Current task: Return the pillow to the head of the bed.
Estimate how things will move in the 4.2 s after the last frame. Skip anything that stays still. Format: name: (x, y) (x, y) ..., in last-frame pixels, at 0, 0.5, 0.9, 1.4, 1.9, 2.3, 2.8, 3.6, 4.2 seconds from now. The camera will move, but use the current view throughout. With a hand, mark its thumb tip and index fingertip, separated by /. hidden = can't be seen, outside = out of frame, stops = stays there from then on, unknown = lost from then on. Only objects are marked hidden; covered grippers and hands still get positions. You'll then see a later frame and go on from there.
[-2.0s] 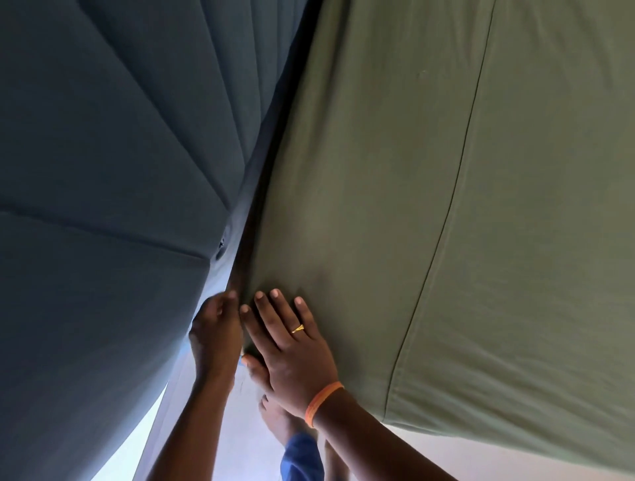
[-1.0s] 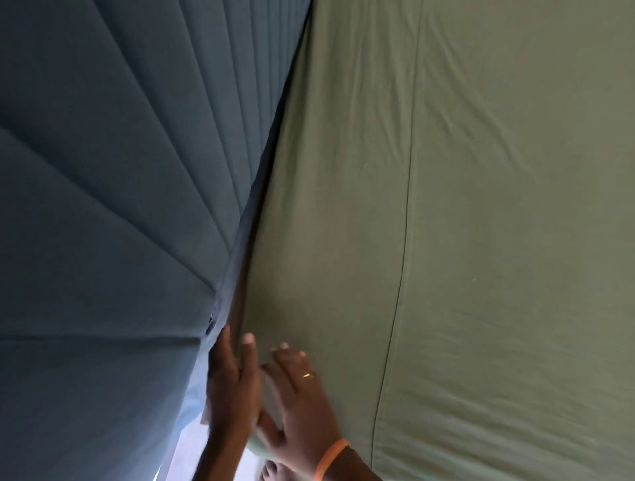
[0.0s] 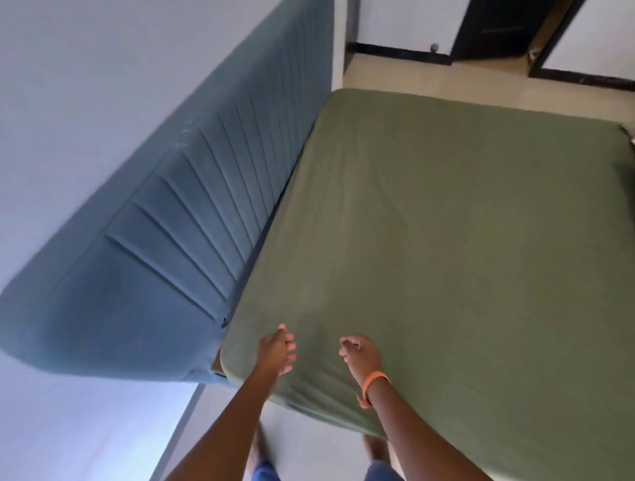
cream and brown patterned pillow: hidden hidden outside outside outside outside outside (503, 379) (331, 269)
left hand: (282, 327)/(294, 342) (404, 403)/(414, 412) (583, 446)/(609, 461) outside outside outside outside (529, 435)/(511, 414) (287, 262)/(286, 253)
right hand: (343, 348)/(340, 354) (510, 376)/(506, 382) outside outside outside outside outside outside (414, 255)/(410, 246)

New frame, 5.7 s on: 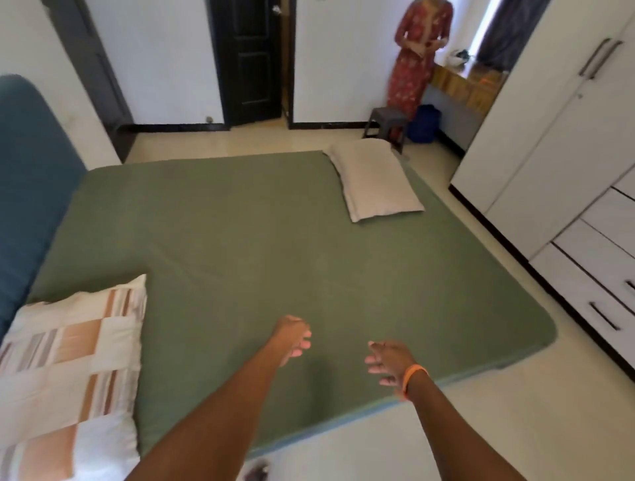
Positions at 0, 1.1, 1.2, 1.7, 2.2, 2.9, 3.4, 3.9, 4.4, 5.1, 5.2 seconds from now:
plain beige pillow: (374, 178) (374, 178) (374, 178) (374, 178) (374, 178) (374, 178) (374, 178) (374, 178) (367, 177) (271, 141) (254, 138)
left hand: (306, 328)/(308, 325) (536, 243)/(543, 240) (543, 240)/(550, 238) (533, 210)/(537, 207) (512, 166)/(513, 164) (425, 135)/(426, 133) (388, 122)/(390, 134) (380, 123)/(384, 133) (370, 140)/(378, 145) (284, 97)/(289, 105) (268, 94)/(274, 104)
right hand: (368, 347)/(367, 353) (616, 233)/(611, 236) (613, 220)/(609, 224) (575, 173)/(575, 176) (525, 130)/(523, 134) (427, 104)/(427, 108) (379, 104)/(380, 104) (358, 108)/(357, 109) (344, 141)/(324, 155) (246, 104)/(244, 107) (228, 99)/(225, 101)

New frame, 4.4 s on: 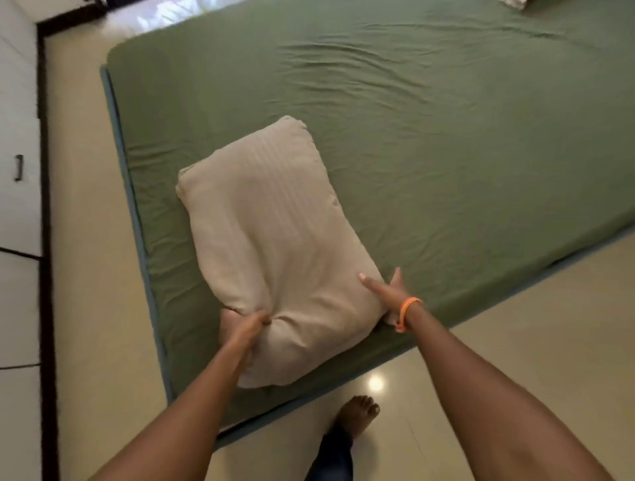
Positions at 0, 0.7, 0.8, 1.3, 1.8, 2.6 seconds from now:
plain beige pillow: (281, 253) (554, 170) (600, 146) outside outside (633, 85)
left hand: (270, 315)/(243, 314) outside/(615, 113) outside outside outside outside
right hand: (356, 272)/(401, 270) outside outside outside outside outside

